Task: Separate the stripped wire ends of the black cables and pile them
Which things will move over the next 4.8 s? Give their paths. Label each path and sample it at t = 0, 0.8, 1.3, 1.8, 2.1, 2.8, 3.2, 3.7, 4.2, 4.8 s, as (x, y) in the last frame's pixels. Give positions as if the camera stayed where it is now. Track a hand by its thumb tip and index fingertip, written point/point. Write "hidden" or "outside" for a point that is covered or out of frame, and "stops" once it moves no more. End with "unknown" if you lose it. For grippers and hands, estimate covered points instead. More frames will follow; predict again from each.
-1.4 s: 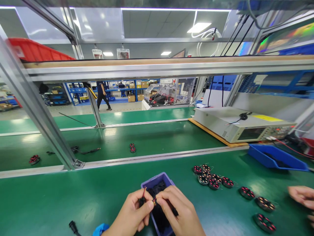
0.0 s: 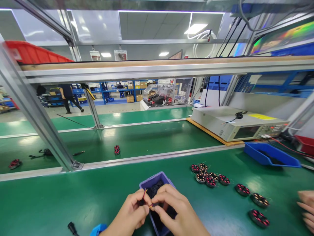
black cables with stripped ends (small bunch): (145, 204) (146, 205) (145, 211) (145, 212) (147, 213) (149, 215) stops
left hand: (153, 201)/(149, 207) (151, 202)/(148, 203) (146, 189)/(145, 199) (150, 196)/(146, 205) (151, 199)/(146, 209) (153, 201)/(147, 211) (152, 201)/(147, 212) stops
right hand: (159, 203)/(152, 205) (156, 208)/(151, 207) (157, 201)/(155, 206) (157, 190)/(156, 197) (158, 193)/(156, 201) (158, 196)/(155, 203) (160, 194)/(156, 200) (159, 197)/(157, 206) (157, 198)/(156, 207) (153, 198)/(154, 207)

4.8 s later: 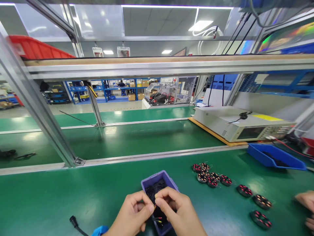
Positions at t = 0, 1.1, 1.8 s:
left hand: (155, 199)/(150, 211) (152, 194)/(147, 205) (153, 198)/(147, 208)
right hand: (155, 196)/(156, 205) (155, 196)/(149, 197) (159, 197)/(149, 198)

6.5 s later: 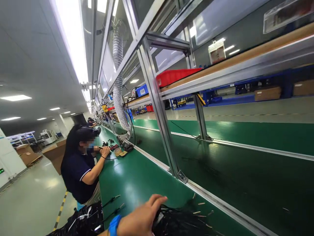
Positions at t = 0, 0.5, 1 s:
large bundle of black cables: (179, 222) (175, 221) outside
white tie strip: hidden (159, 223) outside
left hand: outside/(166, 198) (147, 227)/(154, 202) outside/(155, 202)

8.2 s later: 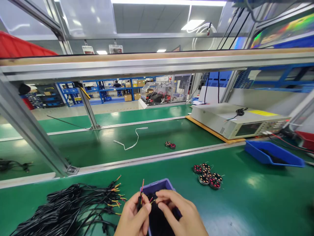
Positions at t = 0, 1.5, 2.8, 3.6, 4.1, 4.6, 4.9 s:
left hand: (152, 198)/(148, 206) (151, 198)/(150, 206) (156, 207)/(151, 216) (153, 208)/(151, 213) (153, 210)/(149, 203) (150, 199)/(151, 202) (150, 197)/(152, 206)
right hand: (162, 198)/(155, 196) (162, 202)/(152, 197) (167, 200)/(156, 191) (158, 209)/(155, 211) (158, 211)/(155, 214) (154, 206)/(157, 215) (153, 209)/(154, 213)

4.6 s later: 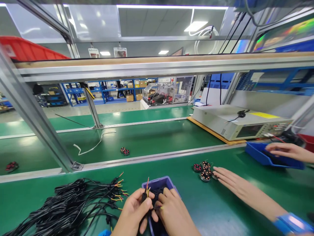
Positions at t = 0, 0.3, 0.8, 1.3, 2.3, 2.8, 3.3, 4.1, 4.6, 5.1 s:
left hand: (152, 194)/(153, 197) (152, 192)/(153, 202) (155, 196)/(152, 202) (157, 200)/(154, 206) (157, 201)/(152, 207) (157, 201)/(153, 205) (158, 203)/(153, 208) (156, 199)/(152, 205) (158, 204)/(154, 210) (159, 201)/(153, 208)
right hand: (155, 203)/(158, 211) (154, 206)/(156, 209) (158, 199)/(156, 208) (167, 194)/(161, 203) (166, 198)/(157, 201) (167, 200)/(160, 209) (162, 205)/(155, 208) (165, 198)/(157, 202) (166, 201)/(156, 200) (167, 197)/(157, 200)

